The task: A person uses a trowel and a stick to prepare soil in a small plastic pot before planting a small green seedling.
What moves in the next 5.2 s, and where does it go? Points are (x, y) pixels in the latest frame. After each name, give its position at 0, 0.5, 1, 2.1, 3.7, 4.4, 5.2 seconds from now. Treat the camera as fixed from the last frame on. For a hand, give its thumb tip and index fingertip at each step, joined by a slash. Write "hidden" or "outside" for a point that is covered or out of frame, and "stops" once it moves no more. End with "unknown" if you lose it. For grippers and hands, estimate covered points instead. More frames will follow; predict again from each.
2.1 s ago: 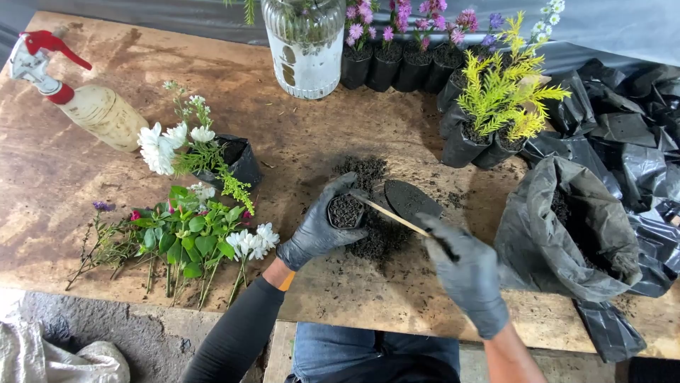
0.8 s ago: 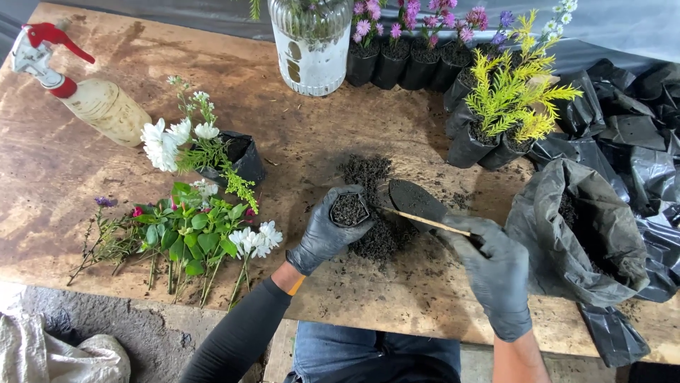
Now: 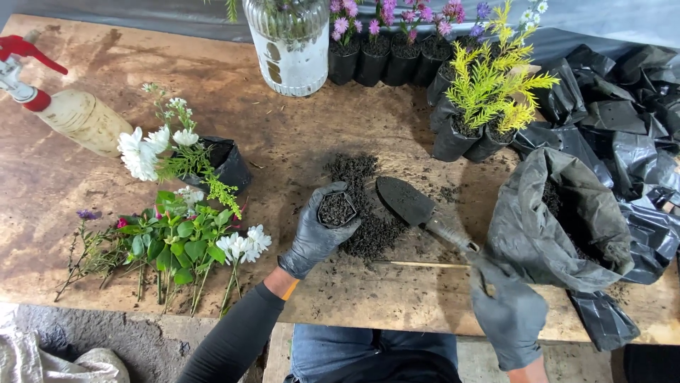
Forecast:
small black plastic pot of soil: (336, 210) (335, 209) (339, 209) (325, 227) (331, 223) (330, 214) (331, 215)
dark garden trowel: (416, 211) (412, 202) (397, 207) (400, 199) (417, 196) (419, 187) (386, 212)
left hand: (358, 217)/(335, 183) (362, 219)/(336, 184) (362, 226)/(337, 185) (334, 231)/(342, 201) (334, 229)/(337, 188) (326, 224)/(315, 174) (308, 215)/(322, 182)
right hand: (477, 269)/(479, 255) (436, 226)/(437, 211) (432, 234)/(436, 213) (430, 221)/(429, 203) (450, 220)/(444, 207) (459, 211)/(448, 202) (438, 233)/(423, 216)

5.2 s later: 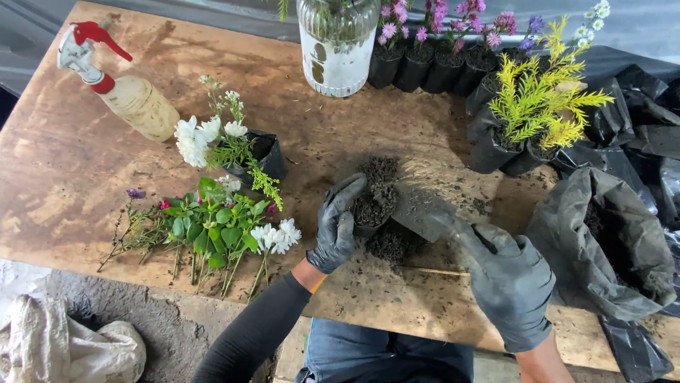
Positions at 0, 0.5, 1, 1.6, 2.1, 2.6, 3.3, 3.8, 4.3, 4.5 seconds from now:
thin wooden stick: (444, 272) (444, 272) (438, 269) (396, 217) (391, 226) (392, 218) (408, 210) (388, 228) (397, 213) (391, 221)
dark garden trowel: (429, 217) (464, 218) stops
left hand: (347, 213)/(362, 182) (365, 213)/(368, 204) (392, 220)/(380, 191) (392, 226)/(371, 173) (382, 229)/(378, 182) (400, 224)/(380, 176) (392, 227)/(367, 160) (390, 244)/(385, 179) (393, 219)/(376, 185) (394, 230)/(371, 167)
right hand: (473, 243)/(460, 225) (486, 247)/(481, 226) (446, 273)/(444, 262) (417, 232)/(406, 224) (420, 245)/(403, 229) (418, 242)/(404, 228) (437, 231)/(422, 218) (414, 240)/(398, 228) (425, 233)/(409, 218) (420, 241)/(404, 225)

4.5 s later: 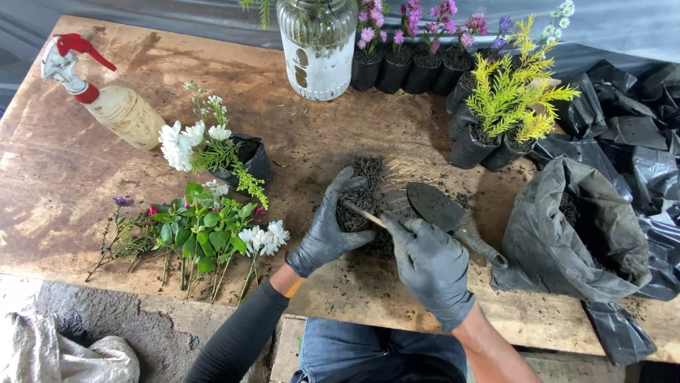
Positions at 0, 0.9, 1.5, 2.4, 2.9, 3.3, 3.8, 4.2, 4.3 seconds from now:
thin wooden stick: (372, 218) (373, 213) (383, 210) (372, 213) (367, 230) (372, 215) (426, 237) stops
left hand: (377, 228)/(352, 167) (374, 234)/(358, 180) (377, 234)/(363, 195) (377, 235)/(362, 188) (369, 227)/(366, 188) (381, 237)/(354, 173) (376, 225)/(341, 191) (377, 227)/(358, 189) (377, 224)/(360, 192)
right hand: (400, 236)/(385, 222) (404, 236)/(387, 221) (409, 228)/(394, 213) (405, 233)/(387, 215) (400, 244)/(381, 229) (403, 232)/(388, 219) (435, 242)/(429, 229) (448, 241)/(447, 219) (458, 238)/(451, 215)

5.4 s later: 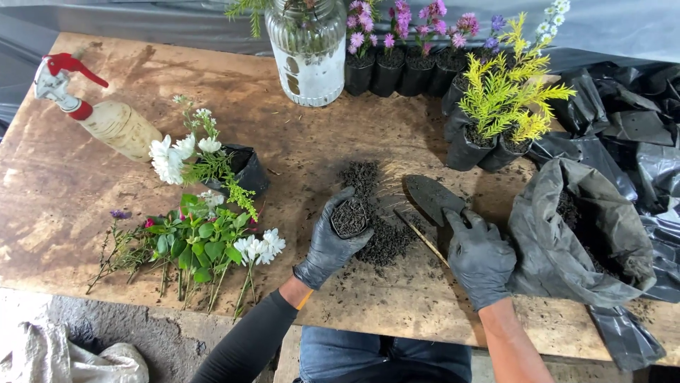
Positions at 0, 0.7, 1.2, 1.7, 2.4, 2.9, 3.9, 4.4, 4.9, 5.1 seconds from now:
small black plastic pot of soil: (350, 218) (352, 218) (352, 219) (351, 219) (347, 223) (341, 225) (363, 214) (359, 212) (353, 215) (352, 216)
dark garden trowel: (440, 205) (438, 205) (439, 204) (440, 204) (439, 203) (439, 203) (441, 206) (416, 189) (409, 204) (409, 199)
left hand: (375, 230)/(352, 185) (373, 227)/(352, 188) (373, 233)/(356, 197) (371, 233)/(354, 197) (370, 238)/(349, 196) (310, 215)/(320, 196) (381, 223)/(358, 190) (377, 221)/(356, 189) (379, 228)/(345, 183) (368, 231)/(344, 193)
right hand: (459, 232)/(449, 211) (457, 234)/(449, 211) (463, 237)/(450, 214) (462, 237)/(451, 212) (463, 240)/(451, 213) (461, 238)/(450, 212) (456, 235)/(460, 213) (450, 211)/(434, 195) (449, 223)/(440, 207) (455, 224)/(433, 210)

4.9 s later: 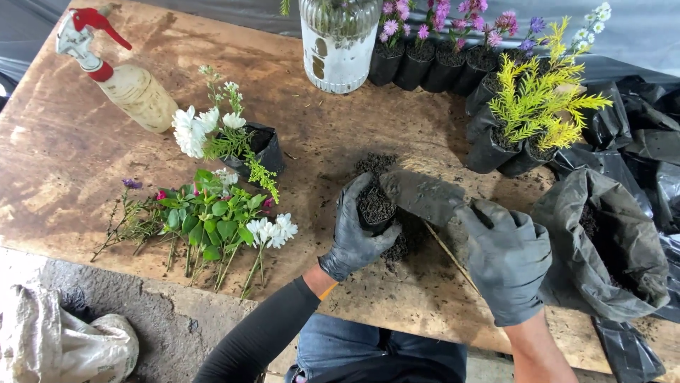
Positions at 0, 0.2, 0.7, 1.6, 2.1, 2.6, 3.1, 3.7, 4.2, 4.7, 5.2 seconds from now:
thin wooden stick: (452, 255) (452, 255) (452, 255) hidden hidden (434, 237) (456, 264) stops
dark garden trowel: (433, 201) (436, 197) (448, 199) (457, 213) (457, 213) (457, 213) (449, 207) (448, 206) (448, 205) (453, 209) (453, 209)
left hand: (398, 223)/(368, 174) (389, 225)/(368, 184) (380, 218)/(372, 195) (390, 226)/(378, 176) (386, 225)/(379, 177) (383, 228)/(373, 180) (360, 211)/(369, 178) (393, 231)/(399, 200) (383, 226)/(400, 216) (349, 214)/(334, 182) (370, 223)/(358, 186)
right hand: (471, 224)/(463, 208) (480, 226)/(458, 210) (479, 231)/(469, 205) (402, 228)/(381, 191) (412, 220)/(399, 187) (444, 254)/(439, 231) (468, 240)/(472, 225) (465, 223)/(461, 209) (466, 217)/(471, 206) (362, 239)/(381, 170) (355, 231)/(369, 196)

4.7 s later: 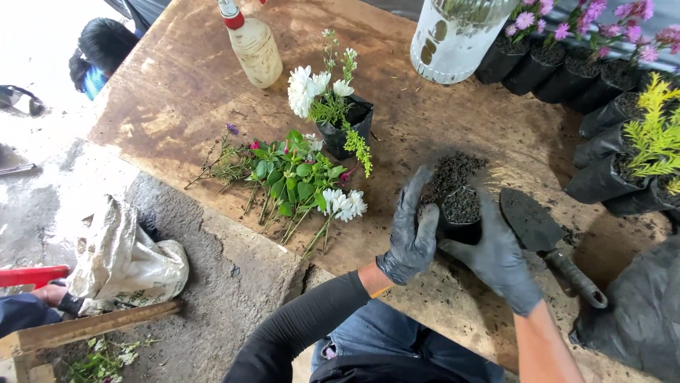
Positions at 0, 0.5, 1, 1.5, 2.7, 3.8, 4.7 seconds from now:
thin wooden stick: (531, 289) (531, 289) (531, 289) (531, 289) (516, 263) (572, 267) (558, 194)
small leafy green seedling: (294, 187) (294, 187) (294, 187) (294, 187) (299, 177) (435, 116) (433, 125)
left hand: (434, 205)/(428, 170) (451, 220)/(446, 181) (436, 220)/(437, 184) (420, 224)/(422, 200) (286, 204)/(284, 200) (435, 150)/(440, 167) (429, 152)/(426, 142)
right hand: (434, 235)/(472, 170) (426, 225)/(450, 195) (425, 222)/(460, 190) (429, 227)/(465, 207) (494, 262)/(541, 211) (586, 291)/(570, 253) (568, 190)/(629, 152)

